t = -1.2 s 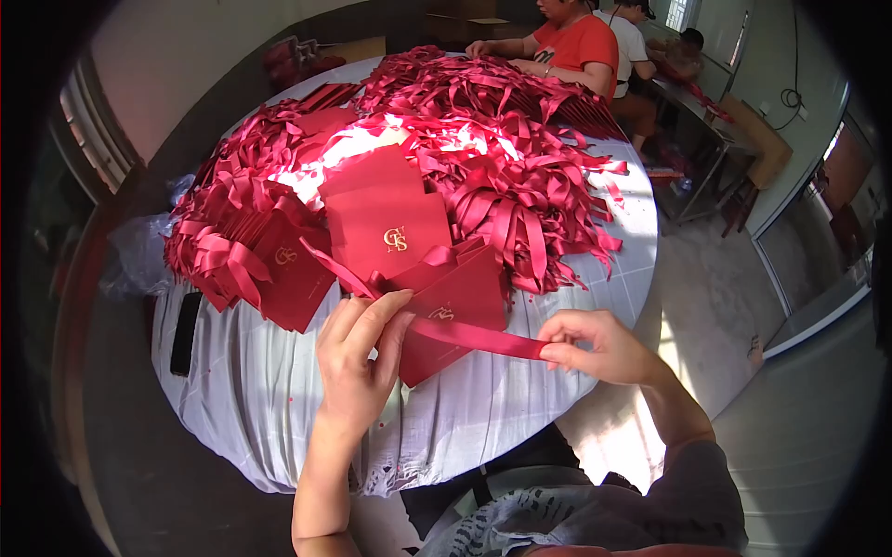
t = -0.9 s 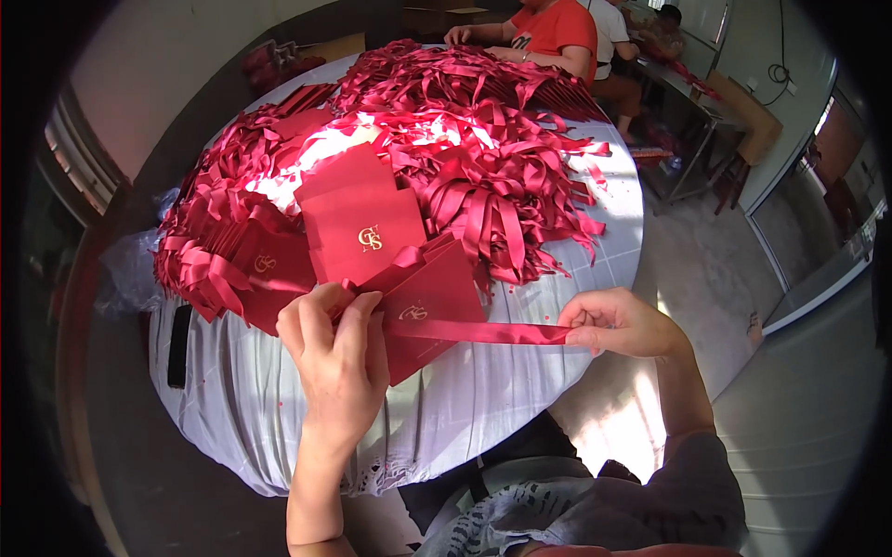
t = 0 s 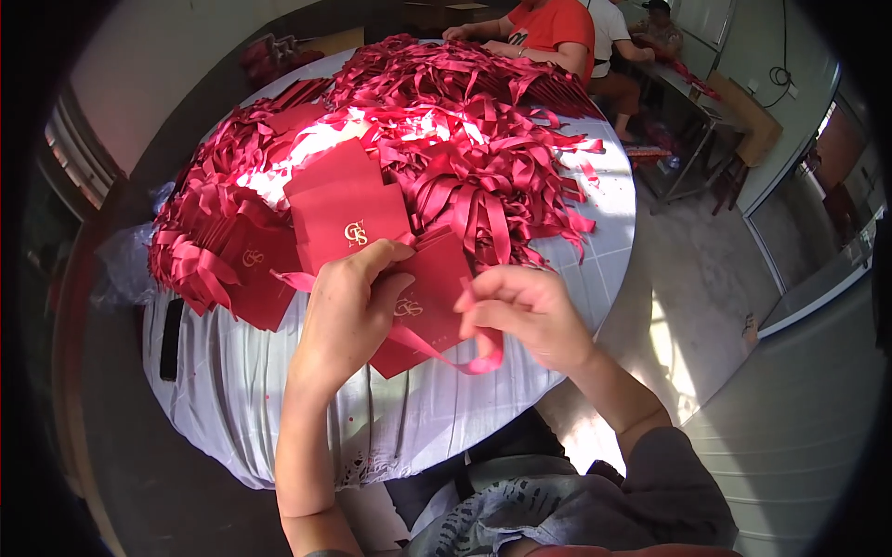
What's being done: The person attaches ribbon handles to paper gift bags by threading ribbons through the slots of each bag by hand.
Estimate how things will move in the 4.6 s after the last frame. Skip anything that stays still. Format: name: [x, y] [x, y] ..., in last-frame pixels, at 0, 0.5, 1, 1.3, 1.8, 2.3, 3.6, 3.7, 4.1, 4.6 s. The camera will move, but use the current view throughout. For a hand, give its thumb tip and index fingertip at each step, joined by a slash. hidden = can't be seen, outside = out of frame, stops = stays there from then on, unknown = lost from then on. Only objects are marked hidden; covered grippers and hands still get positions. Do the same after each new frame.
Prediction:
red paper gift bag with gold logo: [418, 306] [418, 323] [435, 322] [439, 321] [437, 318] [439, 324] [445, 322] [449, 320] [435, 319] [412, 327]
red satin ribbon: [439, 356] [472, 347] [464, 353] [459, 354] [445, 278] [433, 301] [425, 245] [427, 260] [410, 259] [391, 316]
left hand: [399, 278]/[399, 259] [404, 292]/[408, 269] [413, 303]/[425, 275] [411, 302]/[423, 274] [416, 301]/[422, 258] [419, 304]/[419, 260] [416, 308]/[415, 292] [418, 308]/[417, 292] [407, 304]/[413, 288] [361, 324]/[335, 305]
right hand: [477, 308]/[469, 304] [439, 298]/[442, 305] [443, 299]/[450, 306] [438, 297]/[449, 304] [452, 293]/[462, 260] [447, 298]/[444, 279] [432, 160]/[423, 208] [430, 220]/[435, 250] [425, 265]/[418, 261] [425, 253]/[420, 254]

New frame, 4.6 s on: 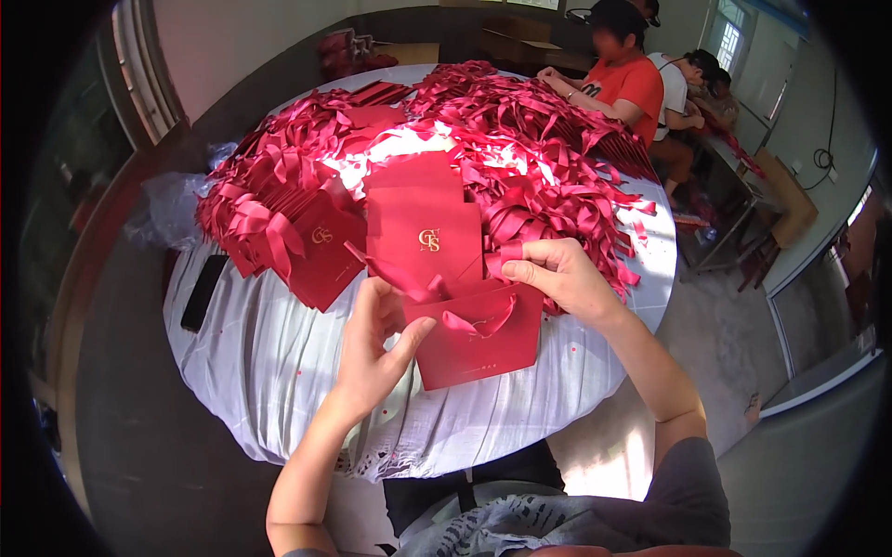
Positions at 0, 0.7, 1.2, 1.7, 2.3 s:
red paper gift bag with gold logo: [474, 334] [482, 351] [491, 360] [495, 360] [497, 364]
left hand: [426, 321]/[405, 298] [442, 325]/[435, 298] [448, 339]/[444, 316] [446, 341]/[435, 313] [441, 344]/[433, 312]
right hand: [503, 270]/[494, 270] [435, 276]/[443, 260] [416, 271]/[430, 290] [441, 318]/[436, 311] [459, 258]/[472, 255]

